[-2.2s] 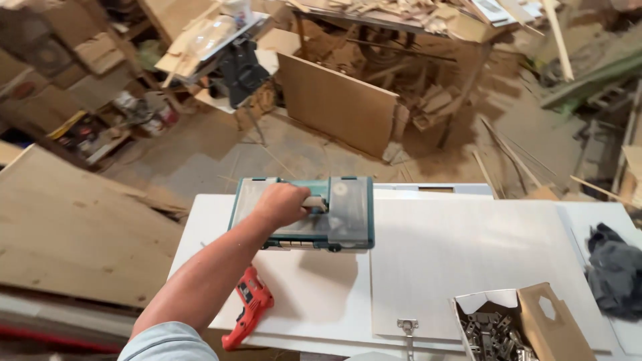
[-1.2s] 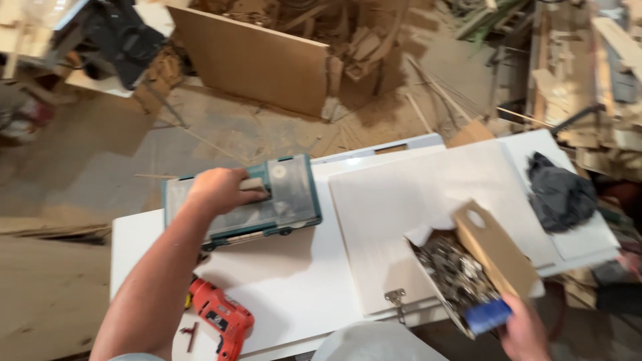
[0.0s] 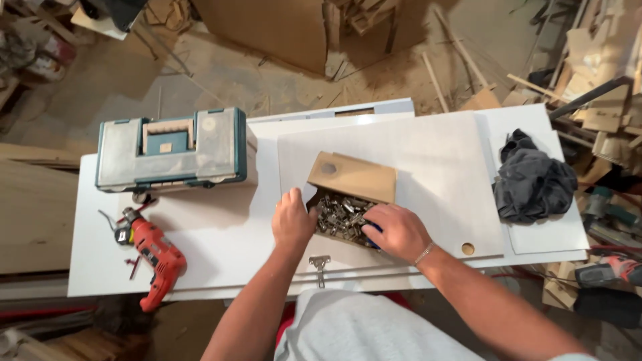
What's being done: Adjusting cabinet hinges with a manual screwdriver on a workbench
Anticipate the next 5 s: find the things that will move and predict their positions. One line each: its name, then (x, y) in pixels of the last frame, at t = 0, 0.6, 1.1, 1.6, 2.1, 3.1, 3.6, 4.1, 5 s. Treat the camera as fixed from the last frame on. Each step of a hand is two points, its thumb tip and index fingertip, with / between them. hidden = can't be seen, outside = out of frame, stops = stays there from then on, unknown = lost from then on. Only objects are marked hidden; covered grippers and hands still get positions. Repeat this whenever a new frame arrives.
cardboard box of hinges: (349, 204) (344, 207) (342, 207) (343, 207) (318, 193) stops
dark gray cloth: (533, 182) (533, 182) (533, 182) (533, 182) (533, 182) (517, 180) (531, 249) (552, 347) outside
metal cabinet hinge: hidden hidden hidden hidden (238, 260) (340, 275) (345, 276) (319, 311) outside
left hand: (313, 211)/(299, 200) (303, 201)/(303, 204) (320, 212)/(321, 213) (310, 213)/(311, 214) (231, 258)/(231, 258) (320, 244)/(355, 263) (319, 248)/(362, 255) (305, 277)/(335, 316) (342, 356)/outside
right hand: (367, 224)/(370, 217) (386, 225)/(394, 224) (379, 234)/(392, 227) (386, 233)/(390, 225) (357, 217)/(365, 206) (519, 176)/(527, 171) unknown

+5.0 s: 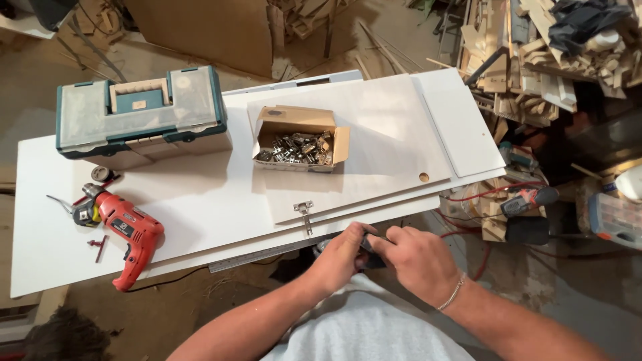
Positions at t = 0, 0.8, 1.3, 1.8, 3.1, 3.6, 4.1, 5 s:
dark gray cloth: (371, 253) (415, 238) (387, 212) (392, 207) (407, 221) (391, 195) (403, 208) (373, 236)
metal cabinet hinge: (363, 244) (371, 226) (381, 227) hidden (369, 193) (369, 207) (367, 199) (372, 207)
left hand: (353, 219)/(378, 235) (357, 204)/(397, 209) (371, 204)/(399, 203) (377, 202)/(389, 207) (354, 167)/(396, 185) (348, 177)/(387, 216) (354, 187)/(371, 196) (366, 203)/(380, 207)
right hand: (383, 246)/(371, 243) (425, 219)/(416, 222) (398, 224)/(392, 220) (400, 220)/(382, 210) (409, 218)/(398, 199) (398, 205)/(375, 189) (365, 224)/(357, 194) (378, 235)/(370, 209)

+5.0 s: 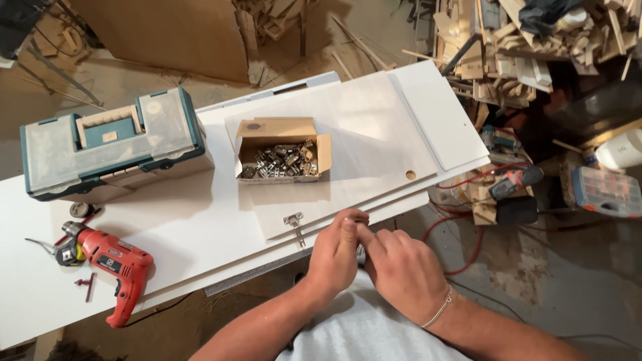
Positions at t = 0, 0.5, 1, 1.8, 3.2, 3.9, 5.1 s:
dark gray cloth: (362, 257) (390, 284) (381, 246) (440, 119) (363, 156) stops
metal cabinet hinge: (359, 223) (360, 238) (348, 240) (334, 198) (368, 157) (345, 168) (418, 176)
left hand: (352, 220)/(368, 219) (368, 273)/(368, 218) (341, 209)/(368, 233) (292, 189)/(348, 179) (338, 155)/(343, 143) (322, 167)/(331, 154) (328, 201)/(327, 202)
right hand: (368, 249)/(357, 224) (381, 258)/(360, 243) (404, 244)/(383, 234) (511, 28)/(490, 11) (364, 189)/(364, 197) (349, 201)/(352, 208) (421, 192)/(426, 200)

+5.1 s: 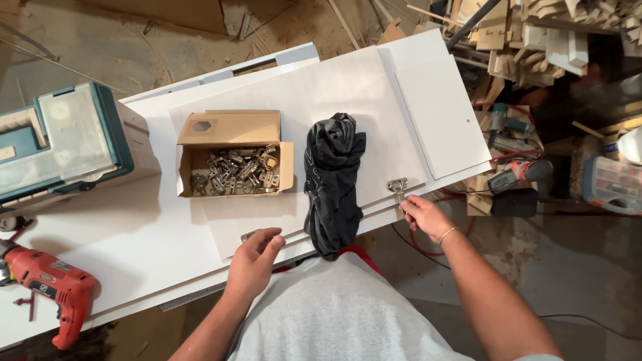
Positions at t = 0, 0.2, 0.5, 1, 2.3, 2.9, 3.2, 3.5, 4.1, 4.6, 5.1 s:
metal hinge mounting plate: hidden hidden hidden hidden hidden hidden (271, 174) (275, 175) (275, 176) (279, 229) (263, 248)
left hand: (280, 238)/(282, 232) (275, 241)/(278, 239) (273, 243)/(276, 240) (244, 241)/(250, 238) (260, 249)/(252, 236) (264, 187)/(254, 191) (270, 181)/(261, 181) (272, 185)/(266, 183) (264, 172)/(265, 175) (267, 229)/(274, 229) (248, 248)/(258, 249)
right hand: (403, 204)/(407, 213) (401, 203)/(408, 213) (398, 202)/(405, 212) (397, 197)/(404, 195) (398, 193)/(391, 185) (368, 191)/(369, 190) (322, 206)/(319, 203) (316, 211)/(313, 211) (323, 225)/(320, 224) (293, 231)/(282, 221) (271, 238)/(267, 240)

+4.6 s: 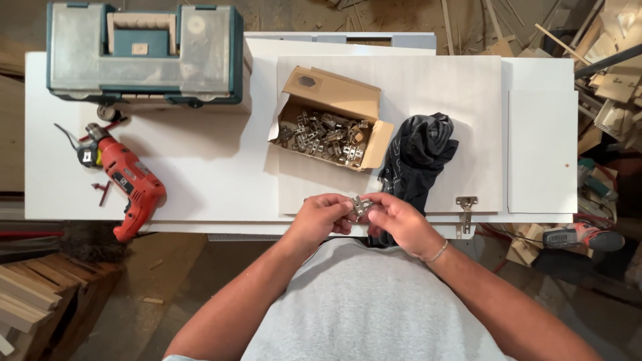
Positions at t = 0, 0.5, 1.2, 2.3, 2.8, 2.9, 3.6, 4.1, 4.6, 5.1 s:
metal cabinet hinge: (318, 213) (318, 213) (314, 212) (310, 214) (306, 213) (300, 208) (274, 208) (266, 210) (250, 250) (262, 254)
metal hinge mounting plate: (359, 209) (335, 222) (343, 247) (313, 234) (312, 224) (321, 226) (285, 222) (282, 216) (257, 254) (262, 256)
left hand: (352, 204)/(355, 207) (329, 216)/(336, 220) (313, 229)/(320, 223) (302, 211)/(305, 203) (302, 207)/(306, 211) (293, 199)/(299, 204) (266, 198)/(274, 204) (257, 204)/(265, 204) (234, 259)/(237, 255) (256, 264)/(255, 262)
right hand: (371, 215)/(361, 202) (347, 214)/(341, 214) (349, 243)/(347, 242) (319, 228)/(318, 231) (318, 220)/(315, 224) (329, 216)/(326, 222) (307, 211)/(295, 212) (308, 221)/(291, 206) (277, 264)/(276, 242) (277, 249)/(277, 250)

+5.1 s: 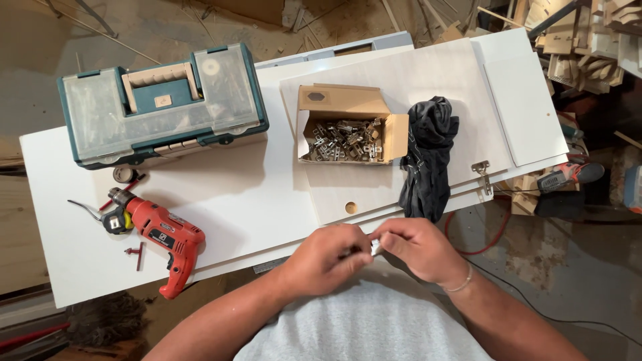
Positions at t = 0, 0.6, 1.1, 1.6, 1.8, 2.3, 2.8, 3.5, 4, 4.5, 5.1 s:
teal toolbox with translucent lid: (162, 106) (162, 106) (162, 106) (162, 106) (162, 106) (166, 112) (158, 110) (143, 105) (151, 107) (159, 108) (171, 102)
metal cabinet hinge: (369, 247) (346, 216) (343, 205) (283, 218) (265, 212) (265, 211) stops
metal hinge mounting plate: (377, 246) (368, 215) (362, 198) (292, 210) (275, 204) stops
manual screwdriver: hidden hidden hidden hidden hidden hidden hidden hidden hidden (248, 212) (314, 202)
left hand: (371, 256)/(366, 256) (343, 206)/(344, 212) (341, 197)/(341, 206) (267, 206)/(271, 214) (242, 203)/(232, 204) (171, 152)/(186, 155) (167, 145)/(161, 137) (106, 48)/(100, 50) (110, 63)/(104, 60) (164, 155)/(154, 149) (285, 353)/(284, 354)
right hand: (380, 239)/(368, 244) (380, 207)/(361, 203) (360, 211)/(346, 190) (295, 215)/(293, 213) (269, 212)/(277, 205) (265, 210)/(266, 198) (266, 209)/(268, 204) (205, 139)/(212, 134) (93, 126)/(111, 127) (255, 217)/(252, 214) (310, 211)/(310, 212)

